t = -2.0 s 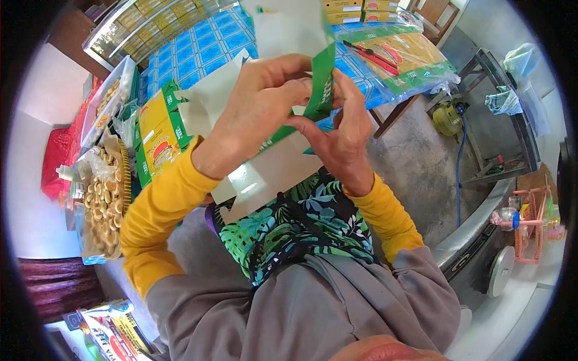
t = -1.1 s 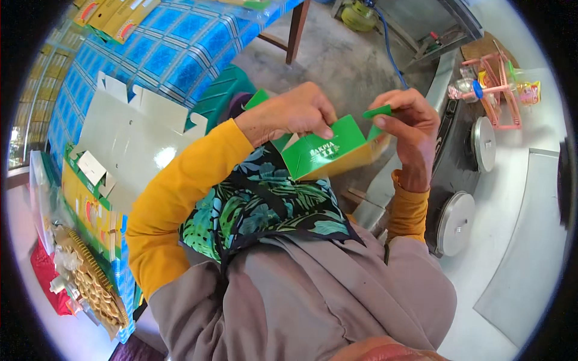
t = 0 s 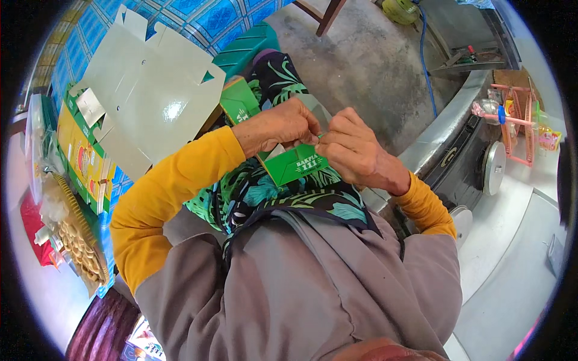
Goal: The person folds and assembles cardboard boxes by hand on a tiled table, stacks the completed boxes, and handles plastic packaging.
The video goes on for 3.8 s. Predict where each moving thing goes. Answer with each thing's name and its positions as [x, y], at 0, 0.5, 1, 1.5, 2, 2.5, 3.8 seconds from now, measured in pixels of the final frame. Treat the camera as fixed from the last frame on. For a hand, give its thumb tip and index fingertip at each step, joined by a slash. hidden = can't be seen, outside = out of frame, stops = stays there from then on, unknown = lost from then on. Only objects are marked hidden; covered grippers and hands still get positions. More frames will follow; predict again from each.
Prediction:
yellow and green bakpia box: [284, 149] [281, 154] [271, 138] [276, 99] [263, 96] [260, 103] [258, 108]
left hand: [315, 143]/[319, 142] [308, 151]/[312, 150] [309, 180]/[307, 170] [288, 143]/[296, 128] [291, 83]/[289, 85] [291, 106]/[291, 102] [308, 113]/[311, 115]
right hand: [329, 153]/[329, 151] [320, 160]/[318, 159] [323, 152]/[324, 139] [343, 75]/[345, 62] [337, 134]/[330, 120] [330, 126]/[324, 115] [321, 100]/[323, 95]

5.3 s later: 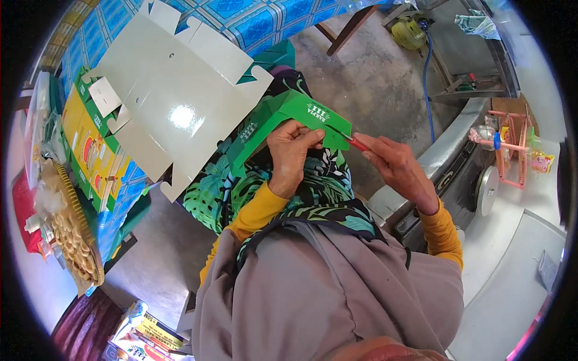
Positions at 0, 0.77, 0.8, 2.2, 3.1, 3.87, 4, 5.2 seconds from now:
yellow and green bakpia box: [289, 116] [303, 112] [304, 111] [295, 111] [296, 103] [288, 114] [287, 114] [313, 146]
red utility knife: [356, 143] [378, 150] [381, 149] [360, 126] hidden hidden hidden hidden
left hand: [321, 130]/[318, 122] [329, 115]/[324, 107] [329, 114]/[324, 106] [313, 133]/[310, 129] [305, 115]/[300, 100] [318, 129]/[317, 121] [318, 130]/[318, 122] [301, 153]/[310, 151]
right hand: [368, 157]/[358, 135] [395, 165]/[385, 141] [398, 165]/[388, 140] [377, 142]/[368, 119] [328, 141]/[320, 124] [328, 136]/[330, 132] [328, 134]/[329, 128] [334, 122]/[318, 109]

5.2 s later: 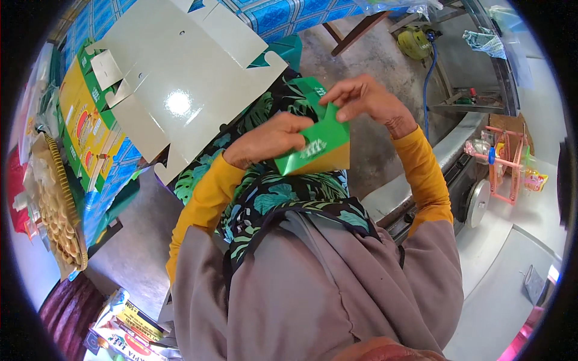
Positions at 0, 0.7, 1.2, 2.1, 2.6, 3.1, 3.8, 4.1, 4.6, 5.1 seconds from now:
yellow and green bakpia box: [316, 140] [319, 133] [322, 146] [330, 143] [314, 147] [322, 145] [381, 63] outside [165, 24] outside
left hand: [303, 146]/[313, 145] [314, 144]/[319, 141] [318, 154]/[320, 153] [327, 126]/[331, 124] [330, 132]/[336, 128] [346, 139]/[344, 137] [311, 21]/[317, 4] [164, 29]/outside [144, 74]/[118, 52] [125, 20]/[128, 31]
right hand: [339, 118]/[325, 104] [336, 146]/[334, 138] [335, 152]/[328, 138] [359, 109]/[356, 95] [351, 138]/[343, 129] [357, 152]/[339, 122] [459, 100]/[449, 18] [340, 0]/outside [222, 22]/outside outside

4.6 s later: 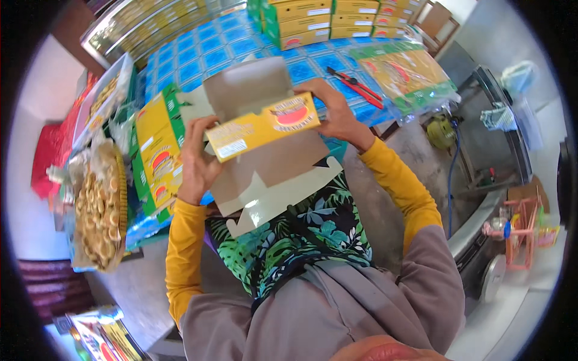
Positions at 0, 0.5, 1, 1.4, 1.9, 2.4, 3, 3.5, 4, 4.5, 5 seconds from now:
yellow and green bakpia box: [259, 113] [256, 85] [278, 111] [266, 85] [262, 87] [264, 69] [270, 68] [271, 61] [240, 43] [230, 42] [230, 42]
left hand: [235, 147]/[219, 119] [224, 91]/[220, 98] [227, 136]/[225, 109] [231, 119]/[221, 103] [234, 94]/[235, 97] [221, 58]/[218, 61] [238, 62]/[230, 62] [256, 71]/[253, 68] [223, 117]/[212, 105] [273, 230]/[266, 193] [210, 90]/[213, 86]
right hand: [299, 125]/[298, 90] [287, 75]/[286, 74] [305, 113]/[309, 85] [298, 98]/[302, 71] [287, 81]/[285, 62] [290, 49]/[284, 33] [307, 58]/[300, 48] [309, 53]/[303, 45] [263, 31]/[262, 33] outside outside

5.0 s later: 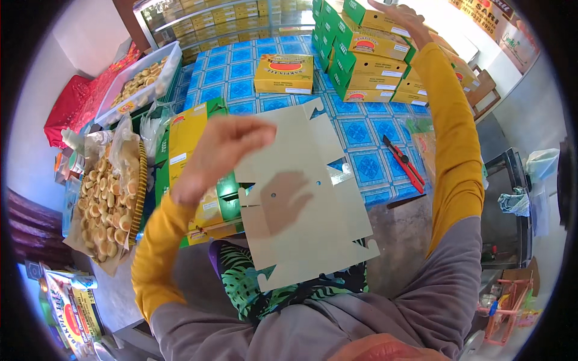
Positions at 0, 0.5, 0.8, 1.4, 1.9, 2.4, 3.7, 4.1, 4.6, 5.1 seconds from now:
yellow and green bakpia box: [284, 74] [284, 74] [284, 74] [284, 74] [300, 88] [284, 88] [352, 10] [356, 10] [345, 5] [346, 5]
yellow and green bakpia box: [375, 16] [382, 24] [368, 22] [319, 22] [301, 70] [280, 66] outside outside outside outside
left hand: [272, 137]/[273, 130] [277, 81]/[262, 88] [284, 64]/[260, 70] [287, 17]/[281, 20] [282, 64]/[277, 75] [257, 59]/[258, 75] [267, 150]/[276, 156] [271, 160]/[279, 165] [269, 163]/[276, 167] [266, 165]/[273, 168]
right hand: [375, 11]/[395, 9] [395, 22]/[396, 29] [385, 20]/[393, 29] [346, 20]/[359, 13] [319, 76]/[329, 85] [306, 62]/[304, 73] outside outside outside outside

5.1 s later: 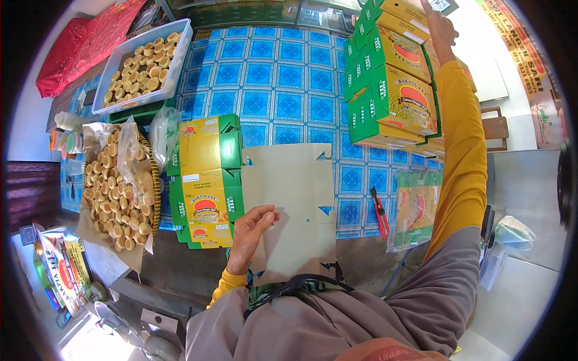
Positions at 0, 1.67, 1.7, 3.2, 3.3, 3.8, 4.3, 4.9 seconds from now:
cardboard box blank with white inside: [289, 209] [299, 213] [300, 212] [293, 215] [294, 214] [291, 220] [289, 222] [280, 237]
left hand: [271, 215]/[274, 208] [289, 275]/[294, 275] [294, 276]/[299, 276] [330, 269]/[335, 264] [331, 268]/[336, 265] [332, 269]/[337, 266] [333, 269]/[336, 263] [325, 265]/[328, 261]
right hand: [421, 6]/[430, 12] [346, 254]/[348, 244] [344, 253]/[347, 243] [339, 275]/[344, 278] [339, 274]/[344, 277] [340, 275]/[344, 277] [339, 273]/[340, 276] [335, 271]/[338, 275]

